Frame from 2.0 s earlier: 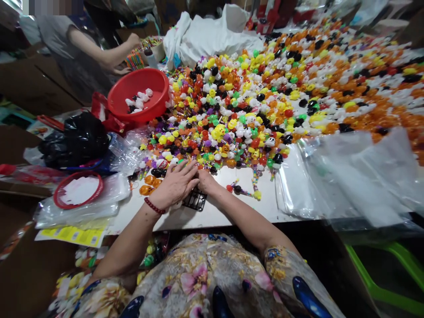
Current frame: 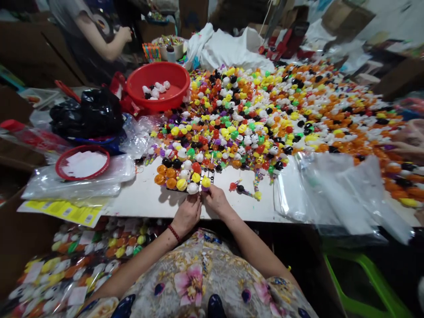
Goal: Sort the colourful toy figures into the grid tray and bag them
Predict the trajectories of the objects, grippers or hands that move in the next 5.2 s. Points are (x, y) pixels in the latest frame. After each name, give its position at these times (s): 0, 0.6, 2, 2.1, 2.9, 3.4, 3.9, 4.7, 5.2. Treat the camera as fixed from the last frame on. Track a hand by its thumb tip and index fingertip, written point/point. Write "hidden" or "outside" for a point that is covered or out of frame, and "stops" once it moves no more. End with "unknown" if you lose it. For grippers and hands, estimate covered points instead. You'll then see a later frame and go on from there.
yellow toy figure: hidden hidden (210, 174) (209, 175) (207, 178) (207, 178) (208, 183) stops
orange pumpkin toy figure: hidden hidden hidden hidden hidden hidden (237, 161) (210, 174) (211, 176)
right hand: (203, 193)/(201, 193) (225, 158)/(222, 154) (204, 185)/(202, 185) (204, 185)/(202, 186) (204, 186)/(200, 186) (207, 185)/(205, 183) (228, 165)/(231, 158) (207, 185)/(203, 183) (208, 183)/(206, 182)

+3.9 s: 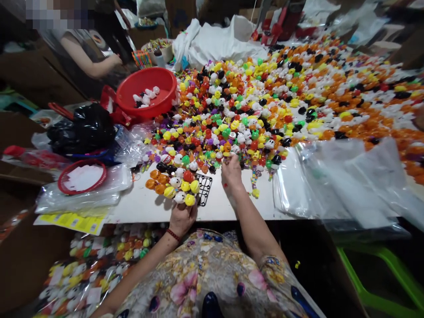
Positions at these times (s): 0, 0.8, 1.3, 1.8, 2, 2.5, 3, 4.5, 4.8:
orange pumpkin toy figure: (227, 160) (199, 176) stops
white toy figure: hidden hidden hidden hidden (218, 158) (203, 170) (200, 166) stops
right hand: (222, 164)/(225, 157) (202, 186)/(198, 184) (203, 185)/(201, 184) (241, 155)/(240, 153) (213, 170)/(213, 168) (206, 179)/(202, 174) (226, 175)/(224, 172) (205, 203)/(201, 203) (206, 202)/(200, 204)

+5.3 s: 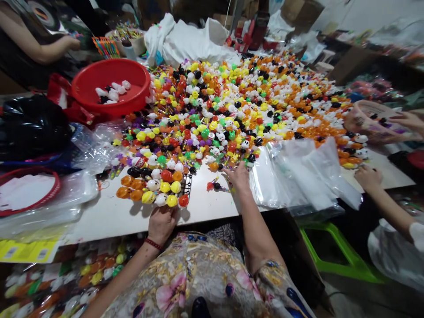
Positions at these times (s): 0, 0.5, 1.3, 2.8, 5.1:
yellow toy figure: hidden (200, 184) hidden (152, 219) (152, 219)
black toy figure: hidden (216, 186) (216, 186) (197, 181) (226, 182)
right hand: (224, 169)/(234, 164) (192, 191)/(194, 190) unknown

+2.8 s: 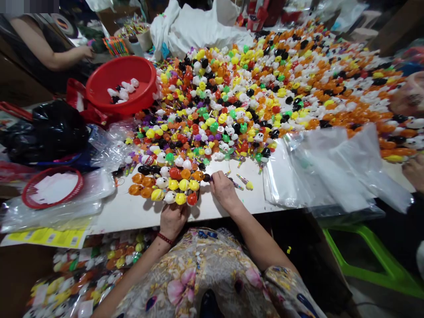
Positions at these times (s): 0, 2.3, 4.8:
black grid tray: (172, 186) (171, 188) (167, 195)
black toy figure: (207, 178) (237, 179) (237, 179)
red toy figure: hidden (209, 161) (188, 203)
left hand: (184, 205)/(185, 204) (185, 205)/(185, 203) (128, 160)/(145, 155)
right hand: (212, 180)/(209, 181) (199, 172)/(199, 170) (162, 150)/(160, 149)

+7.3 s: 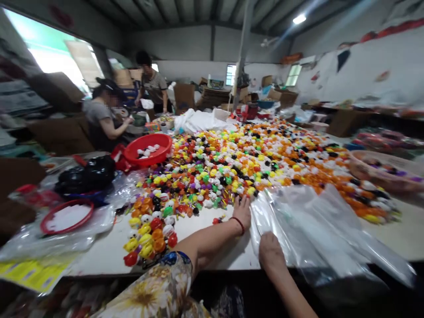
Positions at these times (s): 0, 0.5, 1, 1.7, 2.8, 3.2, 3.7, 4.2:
clear plastic bag: (275, 223) (275, 220) (264, 219) (264, 218) (272, 218) (252, 218) (213, 232) (213, 243)
left hand: (248, 213)/(250, 206) (260, 225)/(256, 225) unknown
right hand: (265, 240)/(260, 237) (264, 223)/(263, 229) (257, 219)/(259, 223) (268, 207)/(268, 215) (284, 187)/(286, 197) (226, 248)/(221, 241) (241, 249)/(230, 253) (231, 259)/(233, 249)

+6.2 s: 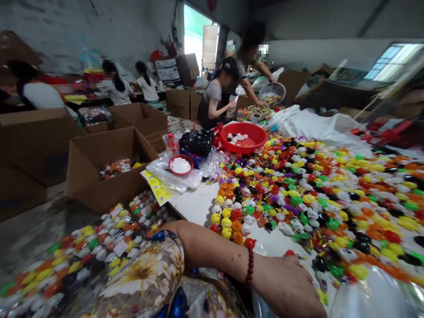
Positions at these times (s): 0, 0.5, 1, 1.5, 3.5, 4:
black grid tray: (231, 216) (231, 216) (231, 216) (231, 216) (234, 227) (233, 239)
clear plastic bag: (371, 299) outside (357, 315) (295, 167) (246, 178) (248, 180)
left hand: outside/(296, 317) outside (313, 235)/(315, 236) (269, 130)/(267, 137) (221, 196)/(222, 198) unknown

